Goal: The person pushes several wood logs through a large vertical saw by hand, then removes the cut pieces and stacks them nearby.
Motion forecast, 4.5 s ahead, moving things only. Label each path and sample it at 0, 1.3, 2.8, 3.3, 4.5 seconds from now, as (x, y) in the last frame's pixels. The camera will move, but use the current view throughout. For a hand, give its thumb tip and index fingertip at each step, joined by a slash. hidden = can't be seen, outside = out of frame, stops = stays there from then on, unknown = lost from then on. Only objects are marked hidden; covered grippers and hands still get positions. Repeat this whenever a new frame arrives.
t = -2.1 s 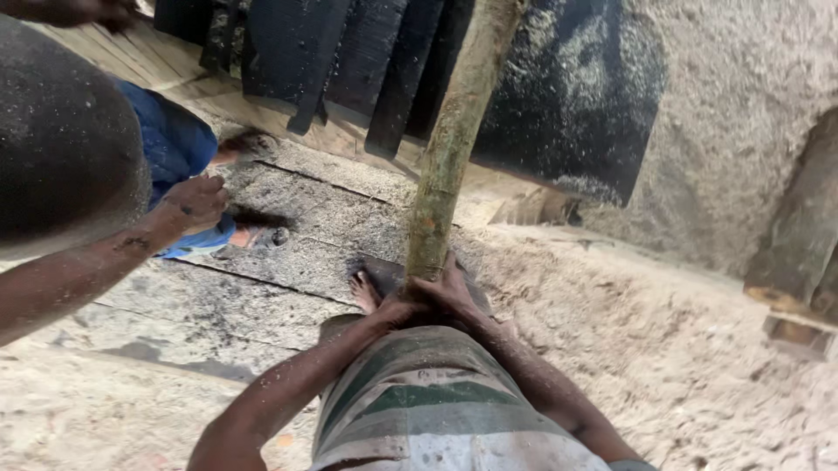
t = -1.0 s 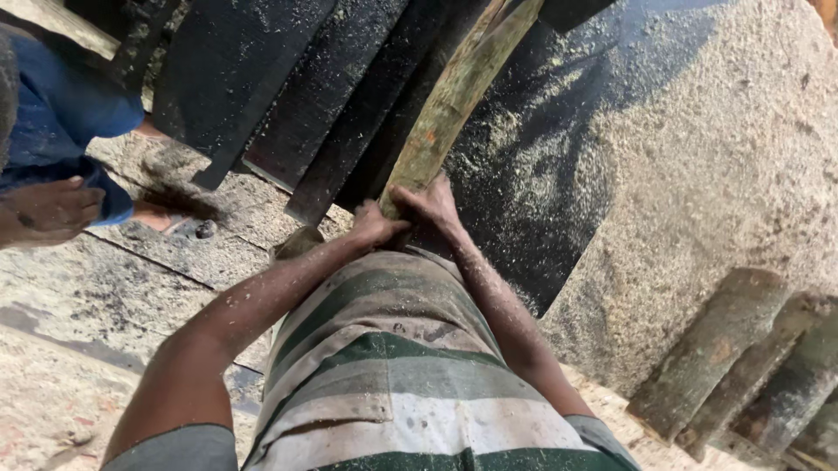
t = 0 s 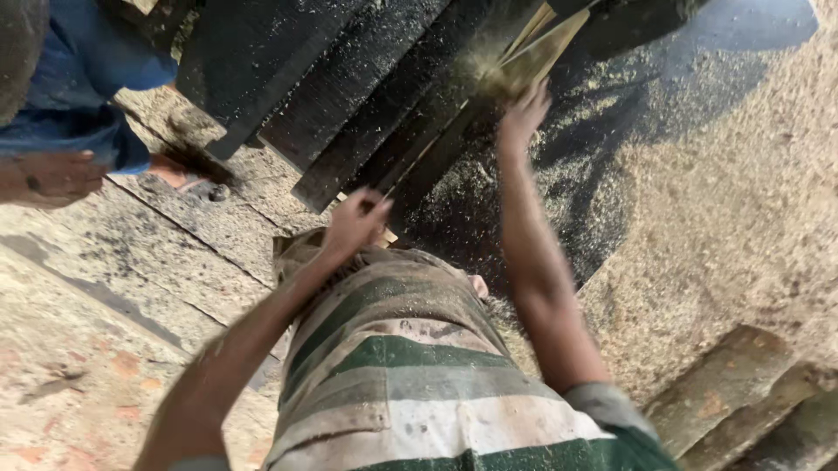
long slender log: (543, 46) (348, 189) (159, 271) (293, 153) (243, 66)
narrow black metal strip: (272, 81) (272, 81) (272, 81) (272, 81) (139, 29)
left hand: (384, 206)/(379, 203) (293, 279)/(287, 264) (172, 377)/(165, 307) (279, 271)/(266, 215) (50, 103)/outside
right hand: (538, 82)/(543, 68) (390, 238)/(420, 236) (209, 307)/(256, 288) (320, 210)/(348, 203) (402, 113)/(423, 109)

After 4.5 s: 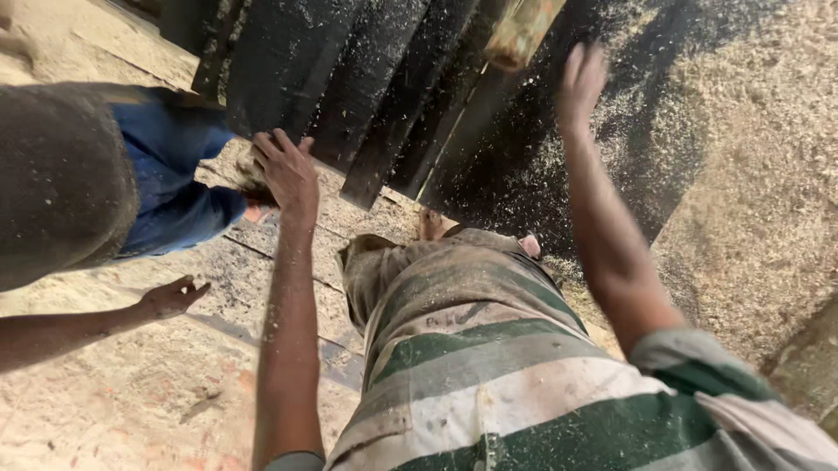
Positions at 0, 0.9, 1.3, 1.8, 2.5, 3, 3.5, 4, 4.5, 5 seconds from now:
long slender log: (526, 26) (526, 26) (535, 67) (450, 203) (424, 190) (465, 80) (478, 53) (501, 34) outside outside
short thick log with orange marks: (805, 366) hidden hidden hidden hidden hidden hidden hidden hidden outside
narrow black metal strip: (318, 72) (415, 93) (447, 108) stops
left hand: (309, 138)/(275, 132) (375, 189)/(323, 197) (366, 263)/(357, 267) (391, 310)/(384, 302) (371, 310)/(366, 305) (417, 222)/(396, 168) (455, 150)/(427, 87) (489, 128)/(470, 49) (476, 229)/(470, 186) (421, 266)/(403, 266)
right hand: (580, 52)/(595, 43) (414, 118)/(431, 93) (533, 76)/(572, 55) (405, 244)/(465, 232) (386, 234)/(438, 216) (399, 174)/(450, 167) (446, 96)/(485, 92) (522, 301)/(536, 298) (528, 342)/(536, 340) (788, 322)/(798, 328)

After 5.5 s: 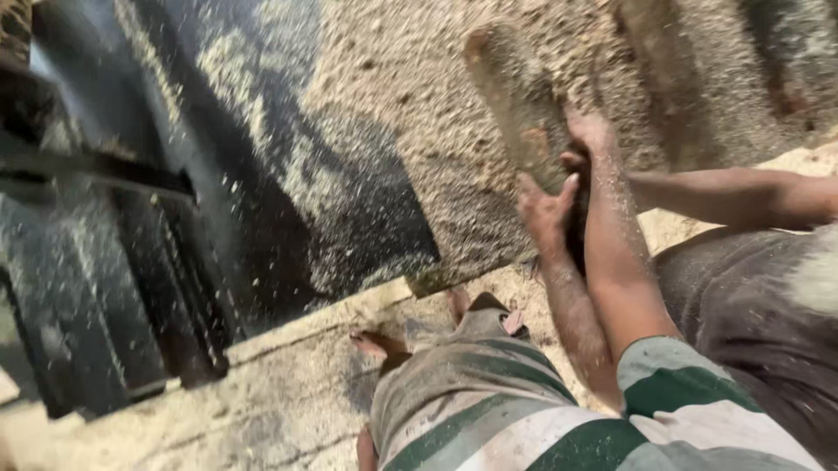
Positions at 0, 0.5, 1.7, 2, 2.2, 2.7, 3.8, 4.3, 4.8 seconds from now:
short thick log with orange marks: (524, 124) (460, 162) (313, 279) (321, 282) (323, 264) (334, 258) (260, 289) (250, 264) (198, 210)
left hand: (372, 395)/(384, 401) (409, 376)/(398, 371) (380, 341)/(395, 326) (391, 366)/(402, 349) (389, 366)/(403, 357) (415, 373)/(349, 359) (338, 407)/(342, 370) (321, 366)/(325, 338) (288, 306)/(287, 292)
right hand: (561, 109)/(602, 102) (450, 172)/(489, 140) (378, 351)/(391, 306) (381, 317)/(384, 312) (369, 333)/(383, 305) (380, 316)/(376, 308) (295, 386)/(337, 319) (280, 347)/(317, 282) (242, 293)/(271, 228)

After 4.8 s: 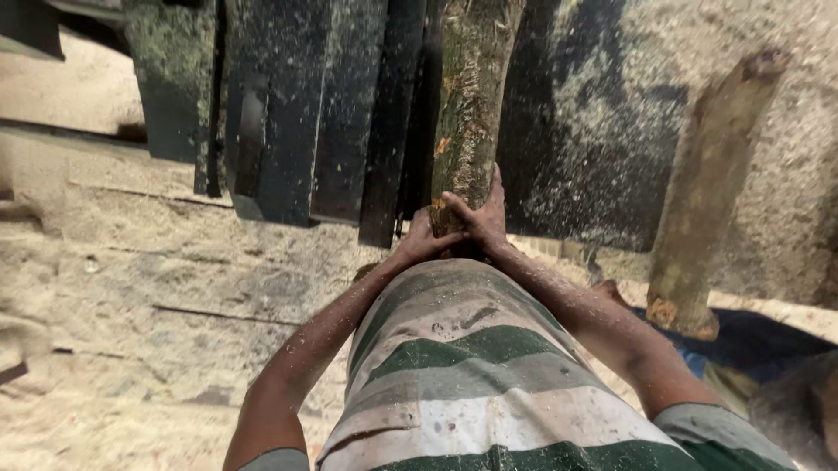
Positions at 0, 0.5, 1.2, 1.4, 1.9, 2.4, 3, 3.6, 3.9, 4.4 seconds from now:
short thick log with orange marks: (471, 105) (474, 74) (488, 76) (490, 59) (495, 38) hidden hidden (536, 158) (528, 222) (473, 238)
left hand: (465, 237)/(459, 221) (470, 169)/(455, 143) (475, 161)/(453, 163) (479, 132)/(465, 135) (481, 75)/(450, 69) (434, 299)/(427, 292) (394, 356)/(389, 353) (495, 284)/(479, 258) (503, 336)/(492, 310) (472, 371)/(428, 305)
right hand: (445, 200)/(497, 162) (454, 128)/(490, 89) (501, 127)/(515, 124) (505, 98)/(517, 97) (519, 32)/(530, 37) unknown

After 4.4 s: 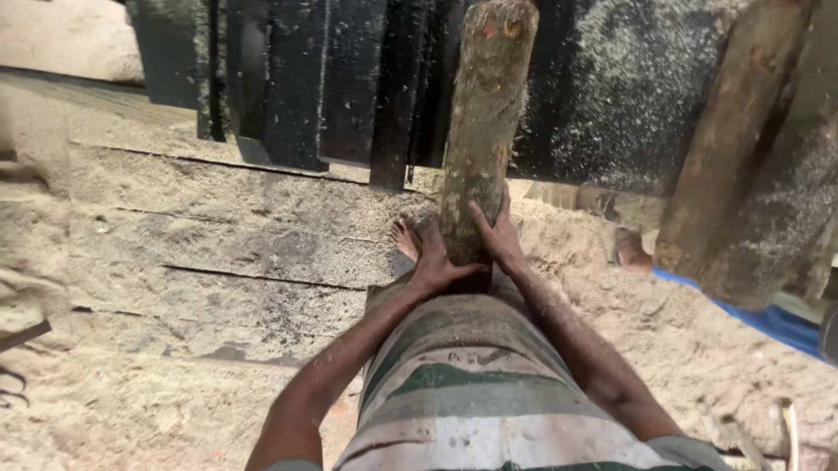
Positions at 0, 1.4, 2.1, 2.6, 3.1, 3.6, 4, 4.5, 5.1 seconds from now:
short thick log with orange marks: (484, 137) outside outside outside outside outside (496, 56) (439, 25) outside
narrow black metal strip: (420, 92) (420, 92) (420, 92) (420, 92) (427, 51) (320, 64) (321, 6) stops
left hand: (483, 268)/(438, 211) (494, 68)/(478, 13) outside (438, 111)/(440, 122) (418, 178)/(428, 186) (327, 153)/(316, 164) (386, 168)/(368, 132) (393, 168)/(398, 135) (399, 111)/(400, 87)
right hand: (473, 204)/(511, 180) (531, 3)/(546, 0) outside outside (538, 45)/(553, 9) outside (460, 78)/(530, 35) (402, 59)/(471, 28) (422, 28)/(474, 6)

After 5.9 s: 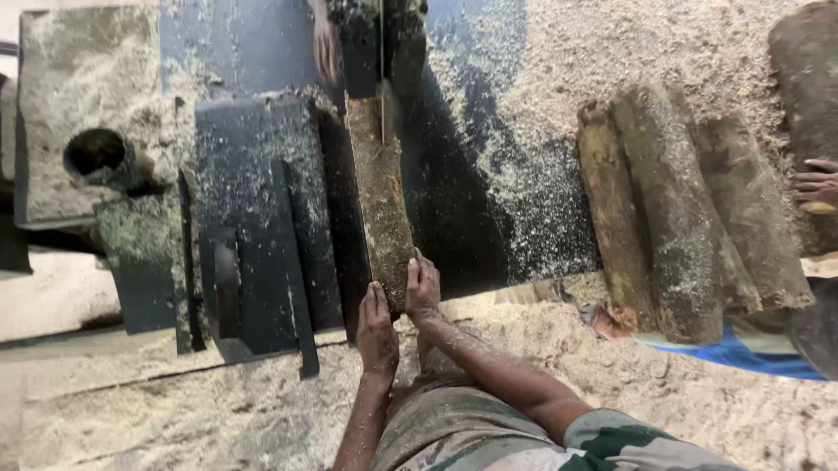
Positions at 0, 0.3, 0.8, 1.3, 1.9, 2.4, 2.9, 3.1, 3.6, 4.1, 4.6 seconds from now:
short thick log with orange marks: (382, 203) (379, 158) (367, 132) (365, 117) (365, 117) (365, 117) (365, 117) (509, 182) (430, 254) (384, 235) (362, 222)
left hand: (375, 315)/(373, 281) (375, 259)/(369, 230) (354, 192)/(343, 178) (378, 325)/(365, 304) (404, 418)/(386, 419) (401, 406)/(389, 407) (406, 438)/(394, 440) (409, 435)/(394, 433) (439, 383)/(445, 379) (390, 321)/(406, 332) (371, 265)/(386, 275)
right hand: (414, 260)/(417, 249) (409, 210)/(410, 205) (439, 221)/(442, 203) (468, 273)/(477, 240) (478, 271)/(483, 241) (477, 276)/(482, 243) (559, 224)/(562, 209) (509, 240)/(552, 207) (432, 371)/(459, 324) (378, 288)/(391, 250) (443, 312)/(441, 286)

